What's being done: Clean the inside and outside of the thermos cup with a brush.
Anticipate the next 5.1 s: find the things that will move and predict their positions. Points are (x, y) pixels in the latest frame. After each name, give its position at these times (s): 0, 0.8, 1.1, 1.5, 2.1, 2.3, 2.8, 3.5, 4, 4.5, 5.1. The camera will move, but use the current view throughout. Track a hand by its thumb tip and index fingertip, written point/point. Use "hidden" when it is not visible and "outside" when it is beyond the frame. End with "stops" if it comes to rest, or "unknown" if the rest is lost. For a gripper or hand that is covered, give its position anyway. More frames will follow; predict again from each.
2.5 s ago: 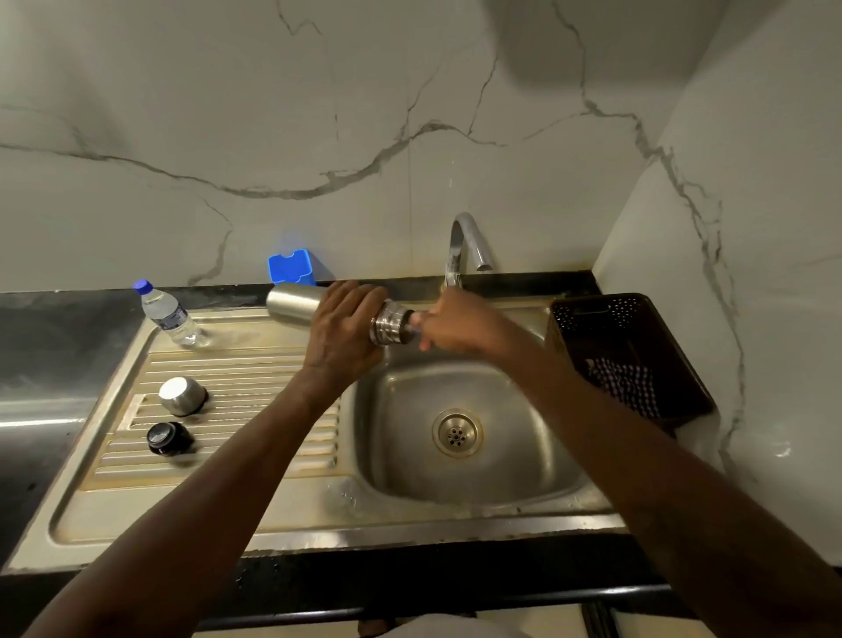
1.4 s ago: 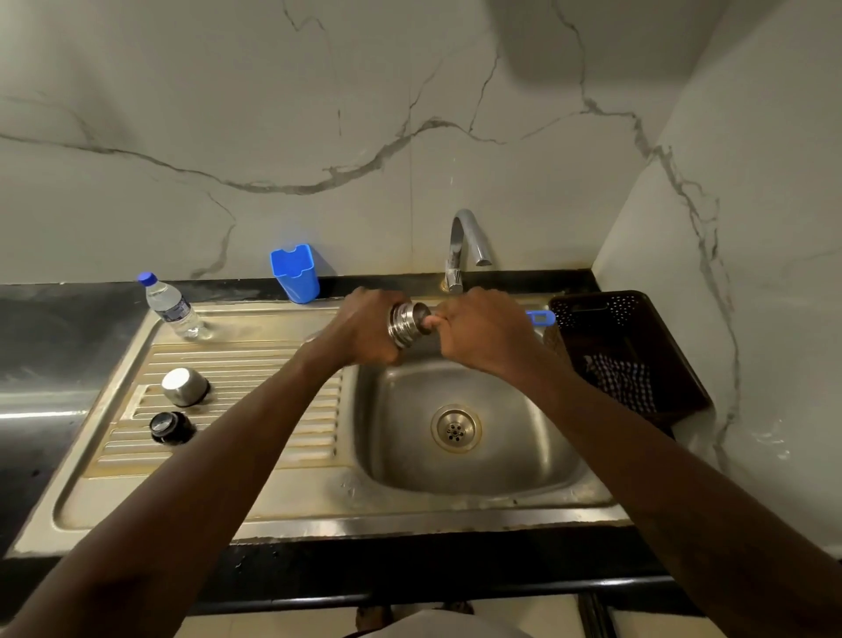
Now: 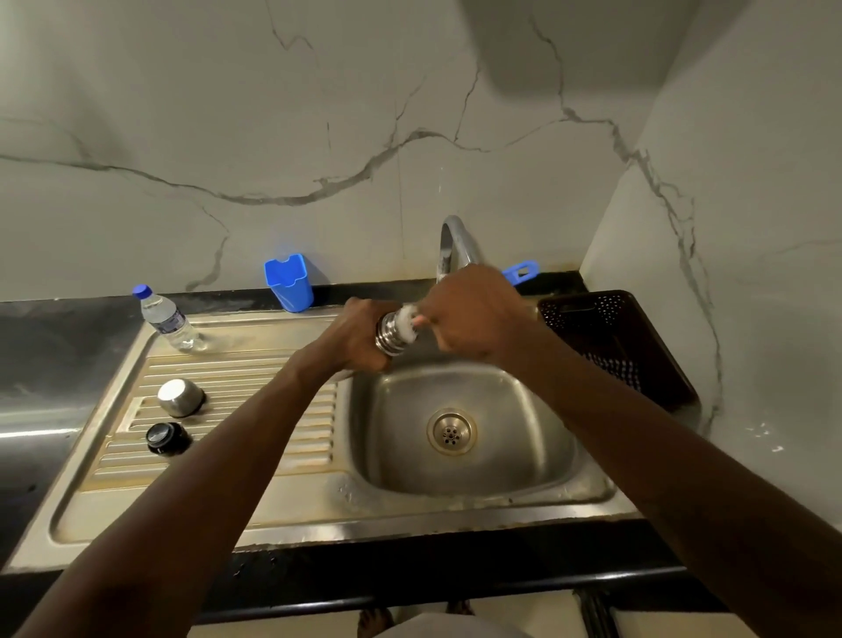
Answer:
stainless steel thermos flask: (372, 341) (334, 316) (359, 320) (380, 336) (347, 310) (313, 306) (310, 300) (340, 307) (335, 290) (347, 304) (305, 321)
blue and white bottle brush: (418, 320) (424, 308) (424, 317) (419, 323) (421, 310) (413, 305) (415, 309) (419, 312) (423, 328) (431, 320) (444, 311)
left hand: (398, 364)/(403, 334) (383, 330)/(379, 301) (400, 334)/(398, 309) (383, 369)/(397, 337) (397, 325)/(394, 298) (360, 318)/(358, 293) (361, 315)/(363, 292) (385, 322)/(388, 301) (384, 303)/(389, 286) (395, 328)/(399, 305) (347, 341)/(338, 296)
right hand: (432, 319)/(438, 323) (435, 297)/(449, 307) (421, 321)/(428, 312) (423, 322)/(426, 321) (415, 319)/(426, 310) (426, 300)/(440, 311) (430, 303)/(444, 314) (415, 317)/(418, 311) (425, 323)/(421, 333) (419, 318)/(428, 315) (454, 304)/(475, 316)

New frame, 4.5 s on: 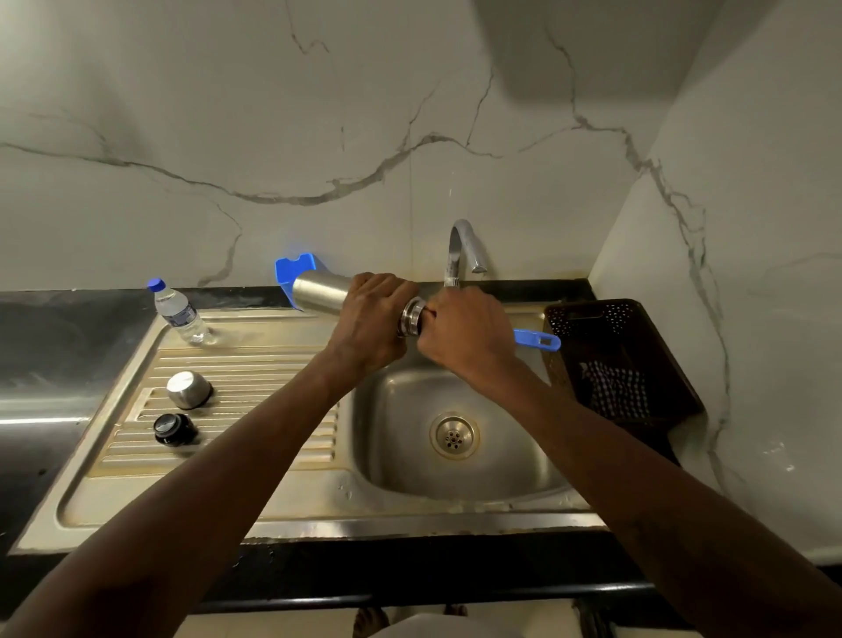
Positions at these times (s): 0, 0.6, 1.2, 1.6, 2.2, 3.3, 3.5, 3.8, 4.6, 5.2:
stainless steel thermos flask: (355, 303) (313, 318) (299, 322) (269, 331) (357, 363) (358, 361) (361, 350) (364, 343) (348, 307) (378, 313)
blue and white bottle brush: (437, 321) (450, 313) (445, 324) (475, 310) (441, 290) (424, 290) (440, 292) (453, 298) (441, 280) (435, 305)
left hand: (401, 328)/(406, 305) (354, 340)/(346, 296) (337, 345)/(344, 316) (310, 341)/(310, 317) (410, 339)/(390, 310) (411, 329)/(400, 302) (407, 322)/(396, 302) (397, 314)/(397, 305) (400, 315)/(394, 281) (414, 303)/(392, 276)
right hand: (425, 319)/(434, 317) (460, 306)/(481, 318) (451, 313)/(473, 323) (487, 301)/(510, 327) (457, 300)/(453, 304) (444, 305)/(437, 297) (443, 298)/(437, 294) (457, 312)/(452, 303) (455, 291)/(451, 295) (435, 323)/(426, 334)

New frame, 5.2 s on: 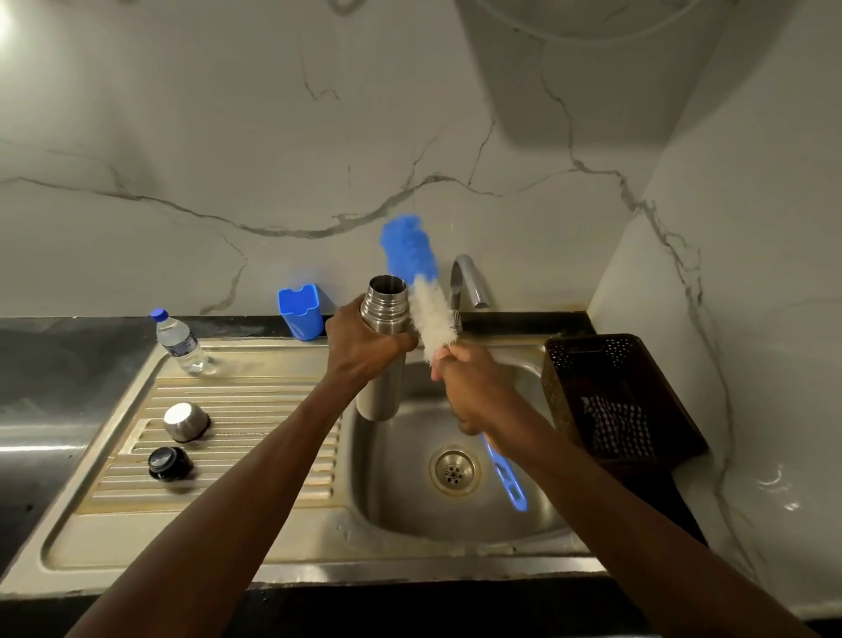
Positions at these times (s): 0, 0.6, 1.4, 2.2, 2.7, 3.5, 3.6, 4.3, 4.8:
stainless steel thermos flask: (382, 349) (381, 342) (368, 359) (348, 323) (385, 332) (372, 345) (353, 330) (349, 331) (377, 344)
blue and white bottle brush: (439, 342) (431, 319) (419, 304) (433, 313) (432, 306) (414, 332) (425, 373) (427, 347) (421, 348)
left hand: (418, 339)/(397, 312) (411, 323)/(381, 308) (410, 320)/(385, 316) (388, 331)/(382, 302) (413, 338)/(389, 302) (352, 275)/(365, 280) (331, 267)/(354, 266) (308, 271)/(352, 284) (365, 276)/(384, 301)
right hand: (439, 360)/(430, 372) (424, 344)/(425, 345) (428, 318)/(417, 319) (442, 324)/(438, 330) (437, 323)/(429, 330) (423, 356)/(418, 372) (428, 390)/(423, 405) (409, 349)/(416, 384) (379, 352)/(396, 366)

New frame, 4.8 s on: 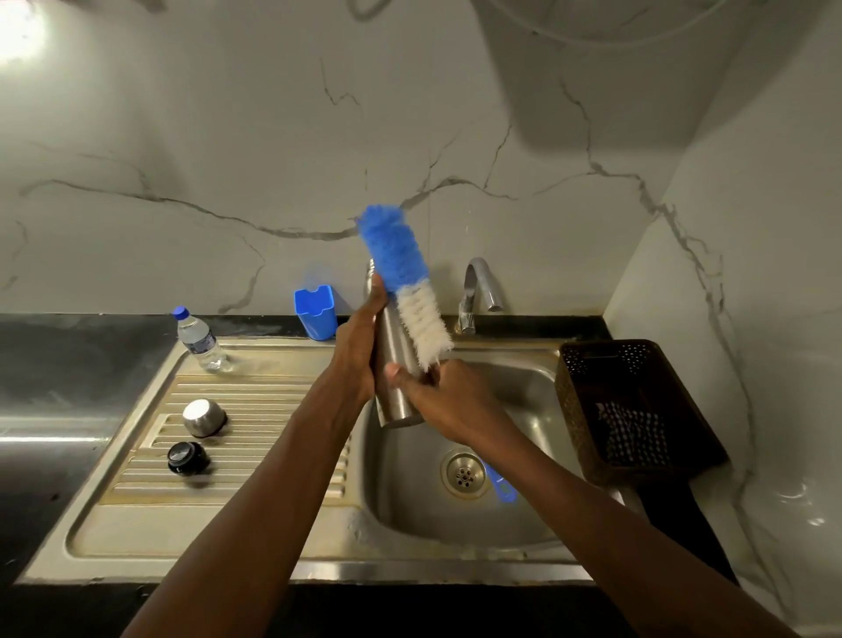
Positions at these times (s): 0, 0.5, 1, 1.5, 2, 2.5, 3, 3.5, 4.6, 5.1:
stainless steel thermos flask: (391, 346) (382, 348) (366, 326) (358, 328) (359, 321) (381, 331) (370, 331) (367, 329) (363, 348) (385, 344)
blue and white bottle brush: (434, 351) (431, 339) (431, 345) (429, 366) (426, 351) (435, 339) (431, 351) (430, 358) (419, 364) (435, 346)
left hand: (380, 279)/(398, 304) (354, 273)/(396, 288) (359, 278)/(382, 279) (358, 277)/(376, 279) (328, 272)/(364, 281) (370, 284)/(381, 298) (352, 272)/(382, 284) (340, 273)/(372, 285) (353, 292)/(368, 298) (341, 295)/(381, 304)
right hand: (393, 355)/(409, 369) (434, 315)/(439, 360) (428, 333)/(430, 374) (424, 348)/(433, 383) (424, 338)/(429, 378) (430, 327)/(437, 358) (424, 349)/(431, 385) (422, 347)/(429, 384) (412, 362)/(419, 397) (427, 337)/(436, 362)

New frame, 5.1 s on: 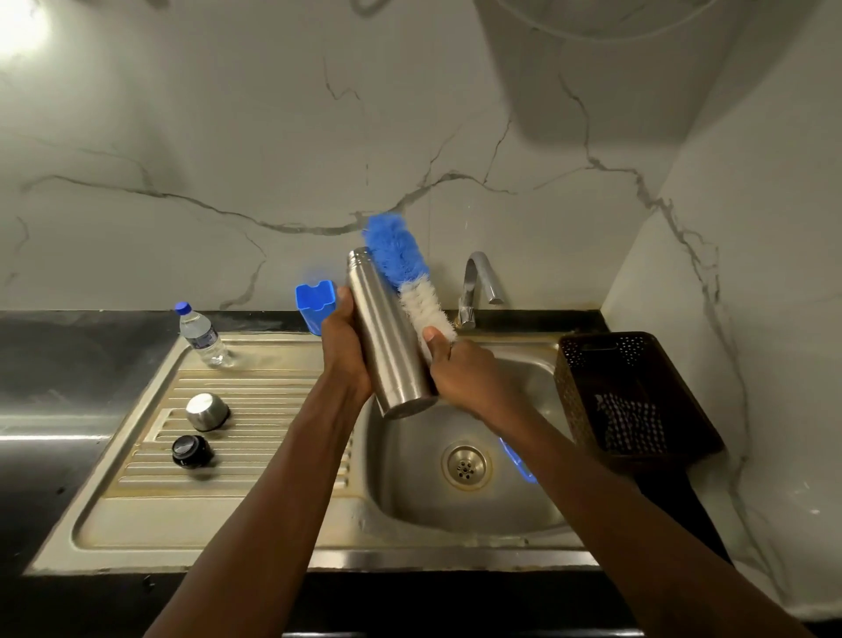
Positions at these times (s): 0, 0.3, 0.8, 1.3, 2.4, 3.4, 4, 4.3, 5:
stainless steel thermos flask: (388, 335) (382, 325) (352, 327) (362, 324) (349, 321) (345, 323) (353, 321) (352, 320) (347, 334)
blue and white bottle brush: (438, 337) (435, 341) (427, 339) (433, 315) (398, 329) (401, 317) (418, 306) (420, 306) (427, 322)
left hand: (345, 287)/(384, 296) (385, 269)/(389, 287) (316, 304)/(346, 308) (330, 324)/(353, 313) (321, 322)/(346, 311) (320, 318)/(344, 307) (321, 318)/(346, 306) (317, 319)/(345, 307) (297, 304)/(332, 299)
right hand: (430, 327)/(438, 353) (430, 339)/(434, 372) (417, 339)/(422, 379) (427, 305)/(433, 339) (397, 322)/(415, 371) (387, 326)/(408, 369) (402, 311)/(416, 355) (409, 301)/(421, 347) (413, 326)/(432, 369)

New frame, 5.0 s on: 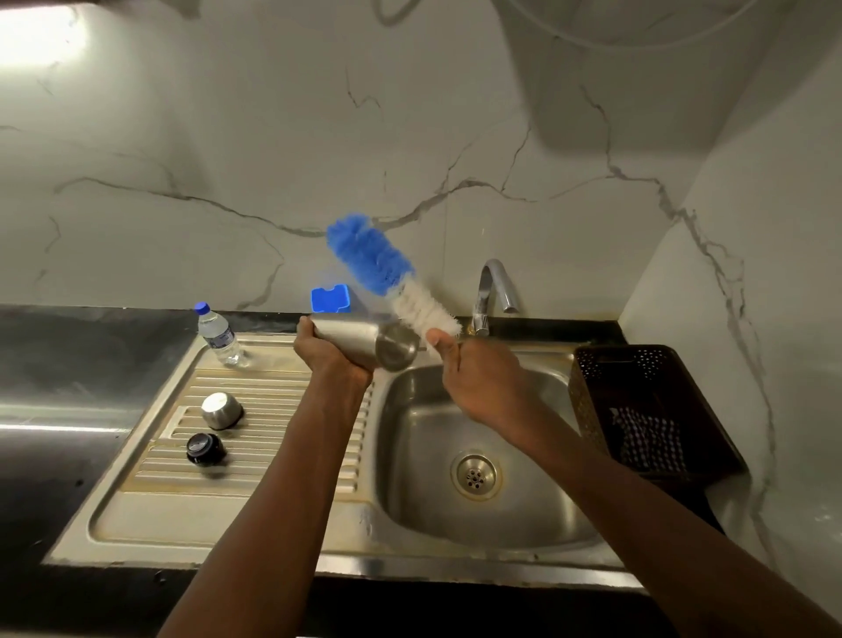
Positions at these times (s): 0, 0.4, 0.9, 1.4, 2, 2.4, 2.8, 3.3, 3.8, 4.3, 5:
stainless steel thermos flask: (360, 339) (364, 332) (366, 340) (383, 340) (343, 355) (338, 342) (377, 343) (380, 345) (375, 339) (339, 350) (275, 342)
blue and white bottle brush: (441, 330) (418, 340) (425, 349) (446, 330) (444, 324) (443, 329) (455, 314) (462, 338) (447, 347) (426, 357) (379, 261)
left hand: (312, 308)/(347, 304) (343, 273)/(374, 282) (332, 277)/(361, 278) (402, 301)/(386, 293) (405, 332)/(385, 301) (387, 331)/(387, 302) (424, 352)/(416, 311) (419, 363)/(395, 313) (417, 330)/(387, 303) (372, 333)/(343, 323) (300, 317)/(271, 311)
right hand: (427, 334)/(445, 377) (408, 343)/(418, 383) (419, 345)/(431, 388) (438, 318)/(447, 343) (438, 317)/(455, 349) (437, 320)/(456, 345) (448, 300)/(466, 349) (460, 316)/(491, 361) (440, 331)/(452, 380) (421, 341)/(427, 395) (393, 265)/(392, 253)

